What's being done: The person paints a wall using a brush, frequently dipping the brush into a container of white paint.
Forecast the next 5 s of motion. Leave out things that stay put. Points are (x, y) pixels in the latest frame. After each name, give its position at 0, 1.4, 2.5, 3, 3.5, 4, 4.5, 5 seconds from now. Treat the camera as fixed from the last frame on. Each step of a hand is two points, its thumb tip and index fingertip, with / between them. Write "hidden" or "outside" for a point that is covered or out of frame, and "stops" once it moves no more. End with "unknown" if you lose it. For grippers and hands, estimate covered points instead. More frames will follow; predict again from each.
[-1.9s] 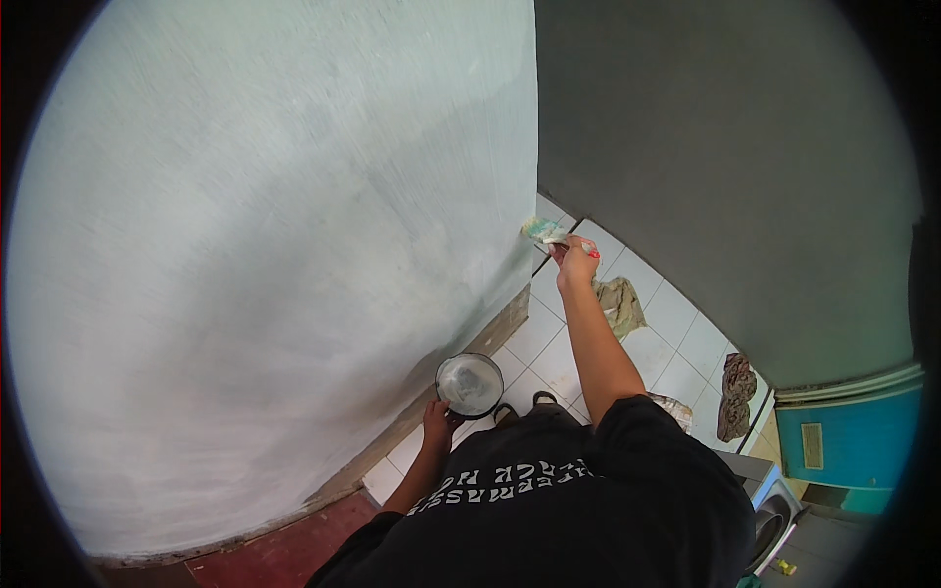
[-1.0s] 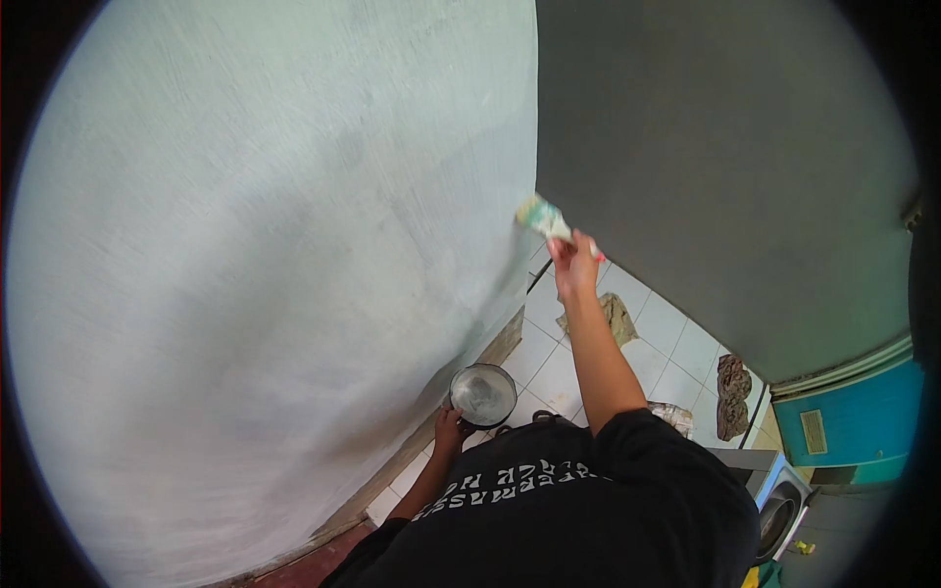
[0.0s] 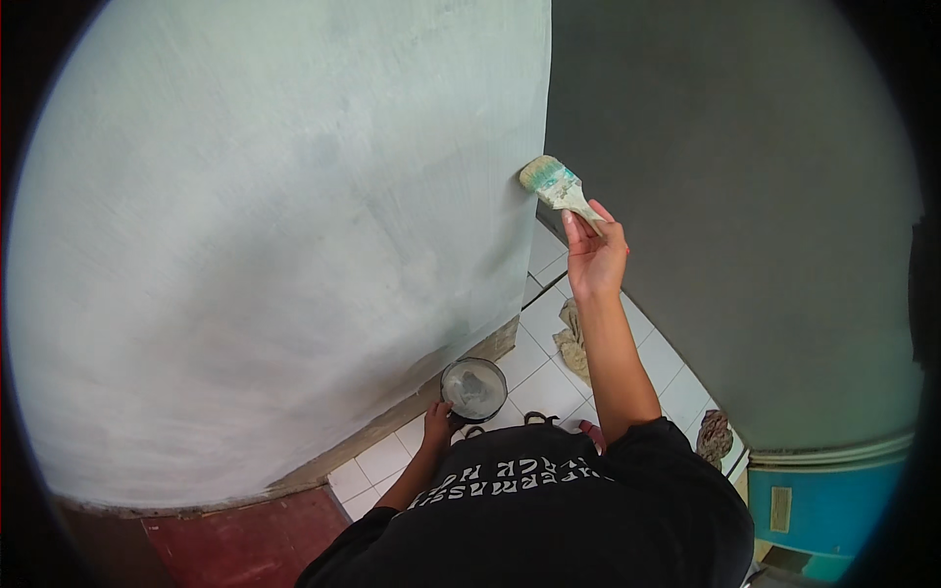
paintbrush with red-tipped handle: (565, 194) (473, 222) (455, 118) (504, 294) (498, 268) (469, 118) (503, 282) (512, 321)
round metal paint pot with handle: (472, 390) (476, 394) (481, 402) (478, 420) (482, 412) (483, 403) (477, 427) (478, 452)
left hand: (449, 402)/(451, 401) (457, 415)/(461, 411) (464, 422)/(465, 419) (464, 441)/(465, 438) (465, 431)/(466, 429) (465, 423)/(465, 421) (461, 446)/(460, 444) (460, 469)/(457, 468)
right hand: (600, 217)/(593, 203) (487, 245)/(478, 252) (475, 140)/(463, 155) (512, 302)/(511, 311) (508, 278)/(508, 287) (492, 136)/(484, 156) (514, 296)/(509, 304) (519, 330)/(517, 336)

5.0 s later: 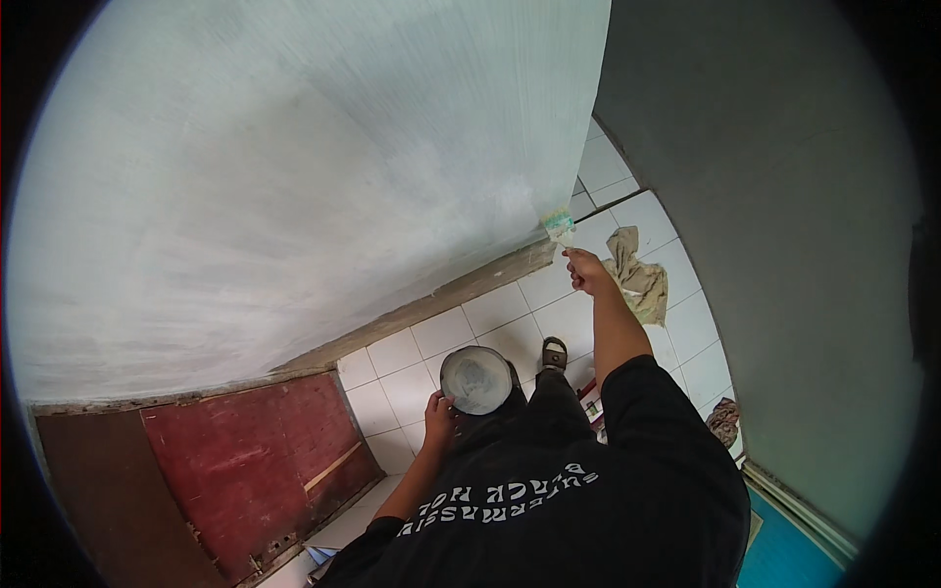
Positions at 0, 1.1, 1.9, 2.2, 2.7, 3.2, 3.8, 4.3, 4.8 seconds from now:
paintbrush with red-tipped handle: (562, 234) outside (562, 227) (564, 221) (635, 27) (596, 121) (560, 220) (615, 94) outside
round metal paint pot with handle: (476, 381) (484, 344) (468, 373) (466, 373) (478, 341) (472, 354) (464, 370) (475, 342) (471, 339)
left hand: (450, 396)/(449, 391) (458, 361)/(461, 354) (442, 388)/(446, 383) (443, 389)/(444, 384) (453, 359)/(455, 352) (450, 368)/(450, 364) (442, 385)/(440, 379) (452, 358)/(453, 352) (448, 357)/(450, 352)
right hand: (567, 247)/(563, 254) outside (564, 238)/(560, 246) (570, 225)/(567, 236) (666, 61)/(645, 79) (613, 148)/(597, 159) (571, 226)/(571, 233) (639, 121)/(625, 135) (661, 29)/(634, 39)

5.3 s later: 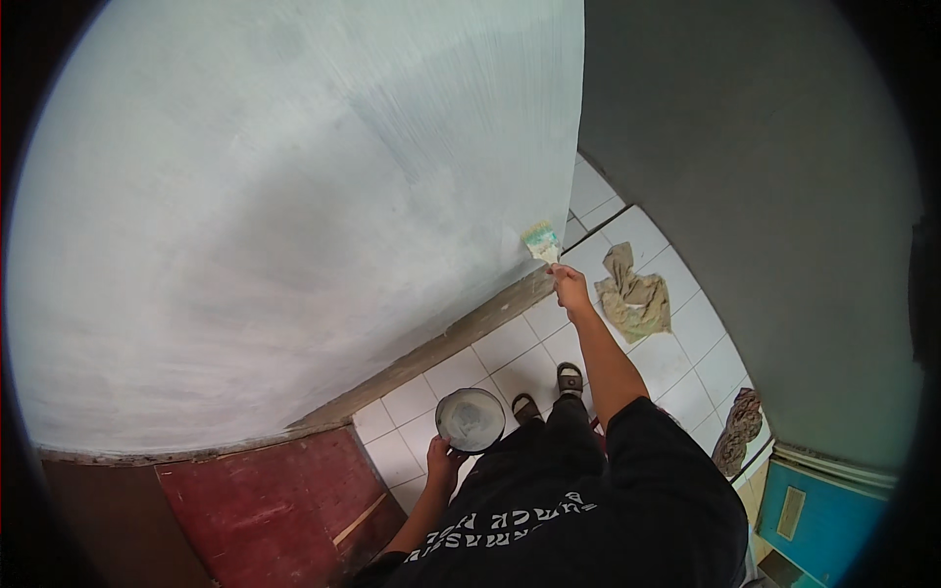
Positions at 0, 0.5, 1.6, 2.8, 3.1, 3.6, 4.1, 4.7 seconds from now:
paintbrush with red-tipped handle: (545, 248) (539, 256) (533, 186) (534, 154) outside (528, 11) (524, 213) (527, 271)
round metal paint pot with handle: (469, 420) (467, 418) (467, 398) (475, 384) (475, 381) (471, 387) (479, 402) (471, 435)
left hand: (447, 439)/(451, 434) (446, 441)/(451, 433) (449, 419)/(454, 414) (453, 405)/(457, 399) (454, 402)/(457, 396) (449, 405)/(453, 403) (454, 420)/(460, 416) (451, 458)/(451, 450)
right hand: (555, 265)/(547, 273) (543, 266)/(547, 274) (551, 212)/(540, 224) (562, 177)/(549, 197) (568, 30)/(543, 58) (566, 44)/(545, 68) (537, 233)/(530, 244) (534, 282)/(533, 291)

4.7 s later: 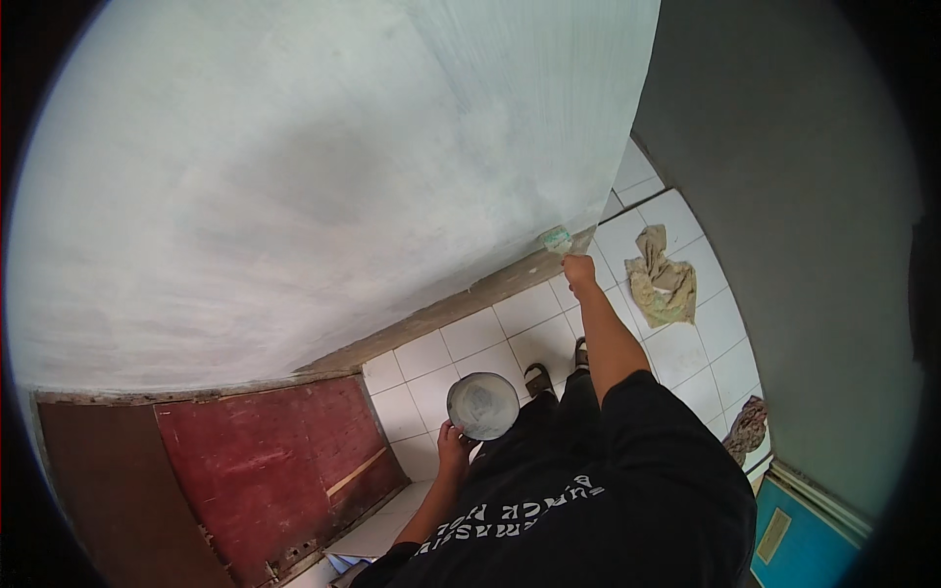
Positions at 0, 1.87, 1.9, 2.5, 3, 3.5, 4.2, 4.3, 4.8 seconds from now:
paintbrush with red-tipped handle: (559, 244) (551, 210) (550, 218) (558, 245) (597, 306) (607, 319) (606, 326) (595, 316) (489, 359)
round metal paint pot with handle: (482, 406) (490, 387) (490, 390) (479, 404) (491, 362) (545, 318) (565, 318) (562, 317) (496, 334)
left hand: (460, 427)/(461, 419) (465, 406)/(467, 400) (465, 410)/(467, 404) (457, 425)/(458, 418) (467, 384)/(470, 375) (514, 344)/(514, 331) (539, 346)/(532, 329) (535, 343)/(529, 326) (453, 344)/(459, 325)
right hand: (565, 256)/(563, 265) (559, 227)/(554, 238) (560, 234)/(555, 245) (565, 258)/(563, 264) (609, 327)/(611, 326) (642, 336)/(636, 318) (600, 341)/(602, 323) (589, 331)/(593, 310) (499, 373)/(489, 359)

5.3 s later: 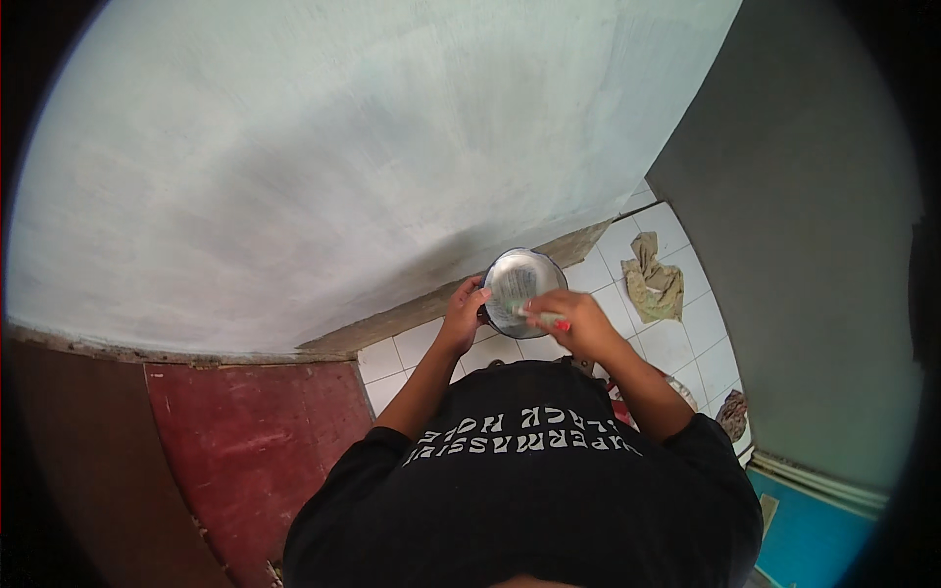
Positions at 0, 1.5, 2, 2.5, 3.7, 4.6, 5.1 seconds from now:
paintbrush with red-tipped handle: (537, 313) (602, 244) (636, 234) (617, 253) (624, 225) (597, 202) (612, 181)
round metal paint pot with handle: (523, 293) (561, 260) (586, 253) (593, 256) (553, 268) (501, 313) (506, 309)
left hand: (486, 291)/(492, 281) (527, 262)/(530, 255) (557, 261)/(555, 255) (564, 259)/(562, 251) (525, 274)/(529, 273) (471, 322)/(477, 317) (474, 317)/(479, 315)
right hand: (537, 322)/(533, 309) (604, 245)/(600, 236) (654, 227)/(646, 227) (631, 269)/(622, 260) (653, 233)/(642, 225) (611, 205)/(609, 205) (632, 203)/(628, 195)

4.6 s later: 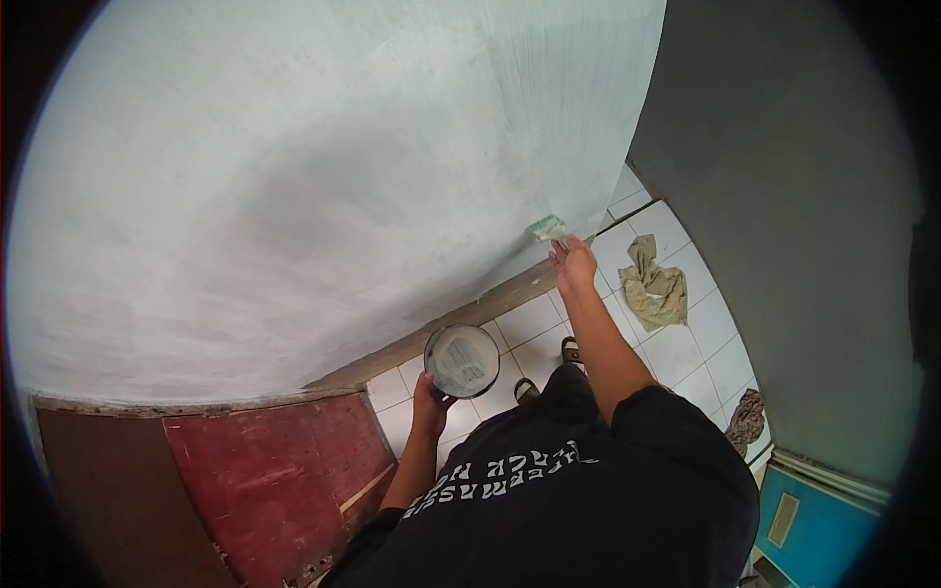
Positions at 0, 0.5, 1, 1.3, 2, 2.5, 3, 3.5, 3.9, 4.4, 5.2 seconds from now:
paintbrush with red-tipped handle: (554, 234) (560, 215) (555, 257) (548, 240) (555, 249) (550, 233) (554, 240) (554, 244) (575, 223) (549, 236) (553, 245)
round metal paint pot with handle: (462, 362) (467, 356) (458, 385) (463, 380) (466, 381) (451, 380) (462, 371) (449, 376) (456, 367) (451, 383) (450, 382)
left hand: (430, 374)/(441, 365) (433, 368)/(443, 363) (428, 399)/(437, 394) (432, 394)/(441, 387) (434, 394)/(444, 385) (423, 396)/(434, 389) (431, 383)/(441, 377) (420, 394)/(432, 385) (423, 382)/(436, 375) (421, 397)/(433, 389) (422, 396)/(432, 390)
right hand: (569, 236)/(569, 234) (584, 236)/(581, 226) (566, 261)/(566, 260) (561, 245)/(562, 243) (566, 257)/(569, 252) (564, 237)/(567, 235) (570, 253)/(574, 248) (565, 247)/(568, 246) (599, 242)/(601, 237) (562, 239)/(564, 238) (568, 257)/(570, 253)

